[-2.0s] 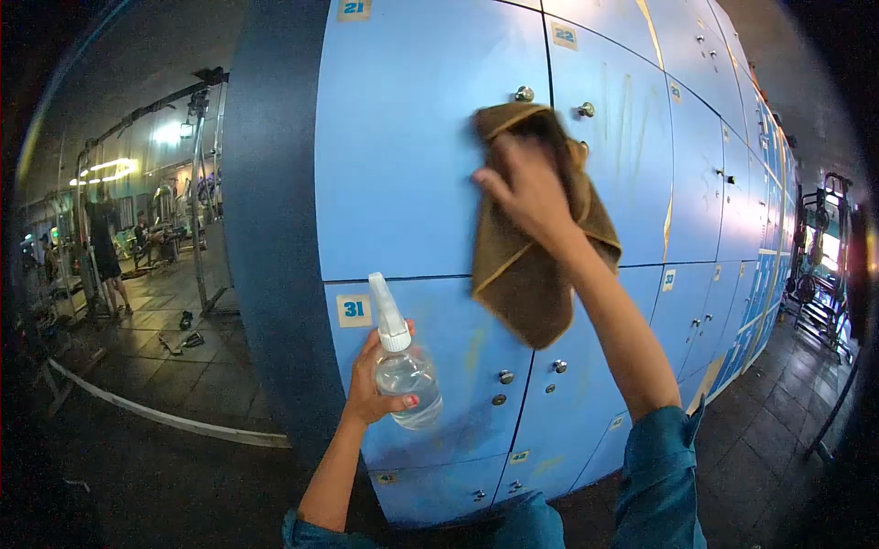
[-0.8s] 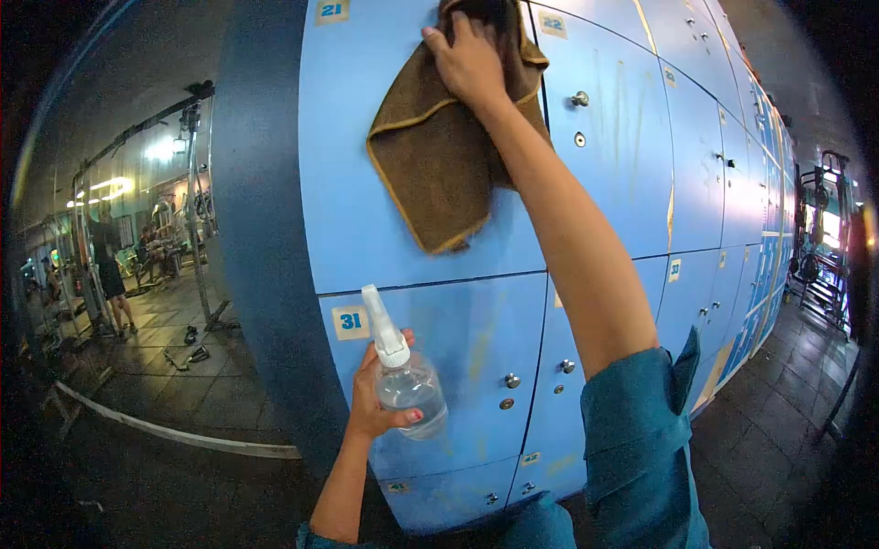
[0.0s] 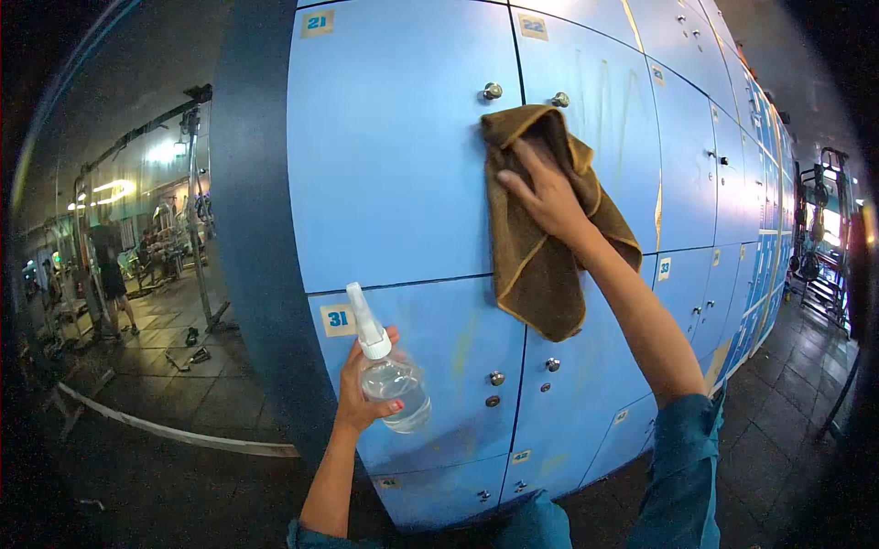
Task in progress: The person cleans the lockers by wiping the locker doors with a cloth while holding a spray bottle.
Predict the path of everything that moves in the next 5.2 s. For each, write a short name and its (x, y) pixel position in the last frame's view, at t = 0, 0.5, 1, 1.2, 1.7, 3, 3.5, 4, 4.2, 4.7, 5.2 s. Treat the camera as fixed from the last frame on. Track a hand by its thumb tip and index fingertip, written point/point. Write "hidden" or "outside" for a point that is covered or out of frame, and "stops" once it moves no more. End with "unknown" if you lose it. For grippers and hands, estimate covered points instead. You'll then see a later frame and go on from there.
brown cloth with yellow trim: (543, 236) (513, 189) (473, 183) (470, 192) (530, 213) (518, 243) (538, 271) (506, 380) (515, 424) (474, 351) (448, 361)
clear spray bottle with white nozzle: (387, 373) (387, 373) (387, 373) (387, 372) (387, 372) (388, 374) (388, 373) (414, 400) (467, 430) (517, 368) (564, 246)
left hand: (404, 401)/(394, 336) (404, 402)/(393, 337) (405, 402)/(394, 338) (407, 402)/(393, 339) (406, 402)/(391, 335) (405, 401)/(394, 337) (405, 401)/(390, 334) (408, 442)/(423, 375) (468, 471)/(463, 397) (528, 421)/(494, 350) (454, 322)/(444, 314)
right hand: (503, 173)/(513, 137) (487, 97)/(476, 77) (493, 68)/(498, 54) (543, 89)/(550, 83) (485, 91)/(505, 77) (511, 128)/(518, 110) (531, 178)/(511, 161) (471, 337)/(477, 307) (468, 378)/(468, 348) (498, 367)/(504, 331) (562, 141)/(550, 156)

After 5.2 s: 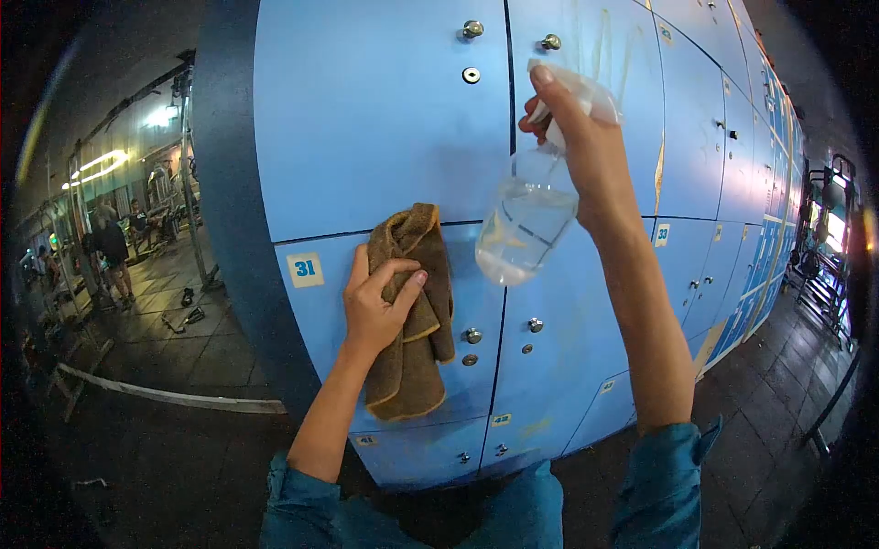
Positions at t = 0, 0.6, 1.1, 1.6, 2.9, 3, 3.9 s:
brown cloth with yellow trim: (415, 316) (442, 342) (480, 344) (515, 89) (465, 161) (467, 166) (493, 147)
clear spray bottle with white nozzle: (543, 192) (494, 300) (435, 350) (350, 286) (334, 296) (336, 300) (345, 303)
left hand: (423, 274)/(413, 265) (504, 367)/(472, 282) (441, 407)/(431, 288) (343, 314)/(374, 259) (329, 332)/(353, 258) (333, 334)/(354, 262) (351, 340)/(358, 265)
right hand: (538, 72)/(530, 93) (455, 247)/(470, 223) (490, 283)/(483, 282) outside (378, 165)/(336, 133) (379, 174)/(336, 149) (409, 68)/(412, 19)

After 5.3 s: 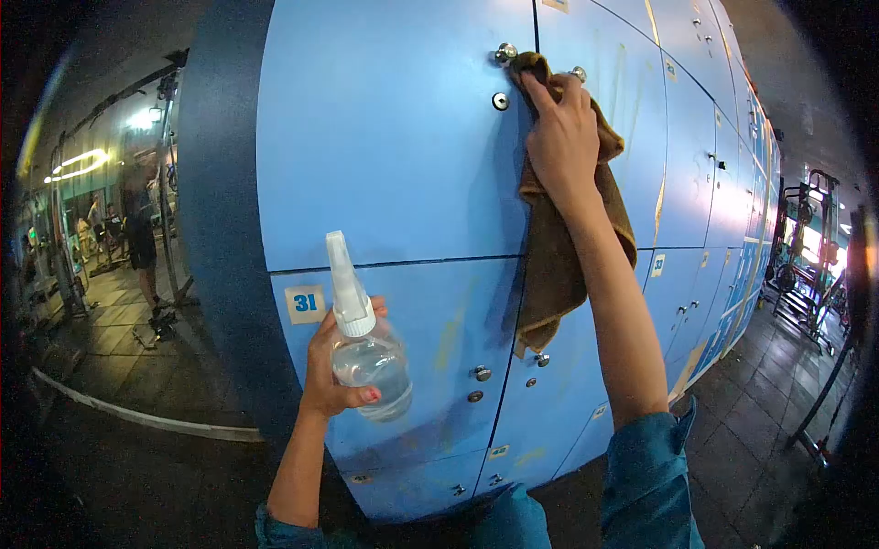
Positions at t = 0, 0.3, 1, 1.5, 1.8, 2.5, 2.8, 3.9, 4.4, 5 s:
brown cloth with yellow trim: (560, 233) (570, 260) (573, 176) (509, 216) (523, 232) (551, 233) (552, 184) (479, 187) (544, 174) (496, 183)
left hand: (379, 390)/(374, 307) (381, 390)/(373, 307) (387, 390)/(377, 307) (388, 394)/(381, 315) (389, 394)/(377, 320) (389, 388)/(378, 319) (390, 388)/(380, 325) (385, 388)/(378, 323) stops
right hand: (551, 117)/(526, 74) (559, 151)/(532, 120) (542, 58)/(515, 37) (518, 96)/(522, 66) (516, 121)/(501, 87) (543, 130)/(519, 95) (539, 62)/(534, 28) (514, 16)/(524, 31) (476, 40)/(488, 14) (513, 25)/(525, 25)

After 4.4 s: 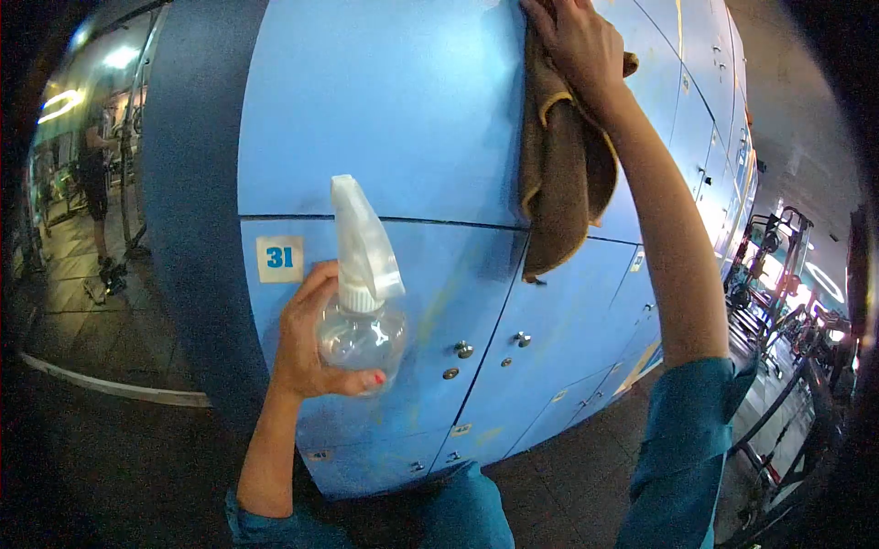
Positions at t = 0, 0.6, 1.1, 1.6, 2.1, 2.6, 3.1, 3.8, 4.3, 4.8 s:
brown cloth with yellow trim: (566, 151) (508, 149) (538, 211) (569, 186) (587, 152) (552, 214) (513, 176) (524, 239) (469, 257) (489, 292)
left hand: (383, 372)/(363, 288) (381, 368)/(362, 288) (386, 370)/(357, 263) (386, 366)/(369, 294) (384, 370)/(368, 291) (385, 374)/(361, 269) (388, 373)/(371, 296) (388, 376)/(373, 298) (389, 373)/(372, 294) (389, 371)/(367, 286)
right hand: (530, 2)/outside outside/(576, 4) (553, 74)/(556, 51) (555, 74)/(547, 32) (589, 42)/(583, 13) (569, 108)/(566, 69) (524, 45)/(519, 20) (526, 127)/(520, 77) (481, 141)/(475, 94) (520, 197)/(525, 153)

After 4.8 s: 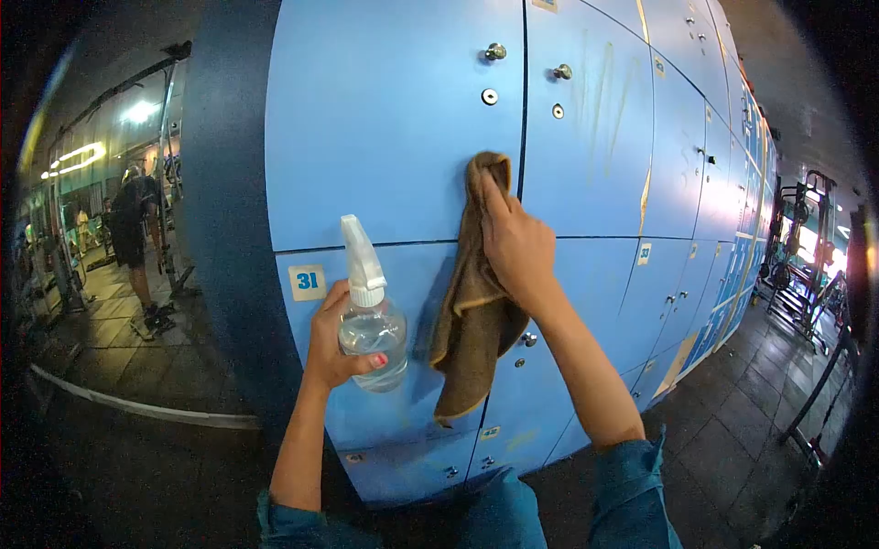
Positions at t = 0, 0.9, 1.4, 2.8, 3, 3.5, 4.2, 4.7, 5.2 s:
brown cloth with yellow trim: (477, 295) (473, 403) (432, 388) (461, 409) (473, 348) (513, 249) (517, 204) (534, 231) (528, 203)
clear spray bottle with white nozzle: (369, 323) (451, 443) (490, 395) (416, 435) (414, 423) (330, 376) stops
left hand: (387, 358)/(375, 298) (469, 488)/(450, 415) (492, 449)/(452, 394) (445, 507)/(424, 389) (439, 490)/(387, 380) (369, 407)/(280, 335) (362, 404)/(295, 342) stops
right hand: (494, 211)/(491, 173) (490, 444)/(498, 370) (467, 388)/(471, 336) (475, 400)/(456, 393) (512, 286)/(507, 272) (494, 120)/(512, 84) (433, 135)/(418, 100) (514, 125)/(512, 92) (442, 150)/(411, 117)

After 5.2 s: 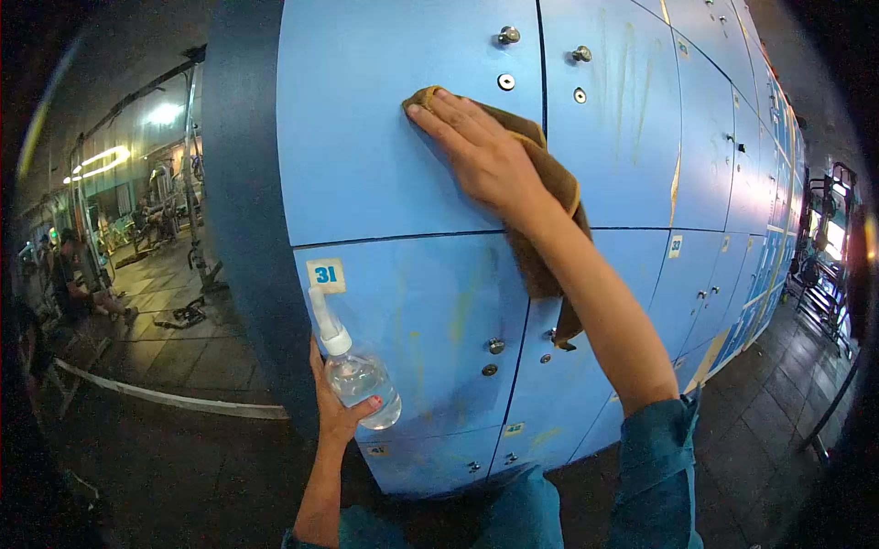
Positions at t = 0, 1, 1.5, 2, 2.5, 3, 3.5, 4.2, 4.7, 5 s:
brown cloth with yellow trim: (549, 192) (394, 168) (505, 188) (530, 242) (441, 129) (497, 216) (418, 171) (579, 237) (554, 209) (483, 135)
left hand: (381, 400)/(317, 335) (380, 400)/(333, 337) (380, 400)/(318, 333) (380, 401)/(324, 334) (377, 400)/(353, 350) (377, 405)/(357, 355) (378, 403)/(357, 356) (380, 402)/(345, 346) (376, 403)/(355, 355) (379, 405)/(358, 362)
right hand: (457, 138)/(422, 106) (290, 133)/(267, 97) (429, 129)/(393, 91) (460, 200)/(421, 167) (335, 90)/(302, 60) (403, 188)/(367, 172) (306, 143)/(265, 125) (546, 159)/(530, 117) (524, 120)/(515, 69) (402, 67)/(381, 28)

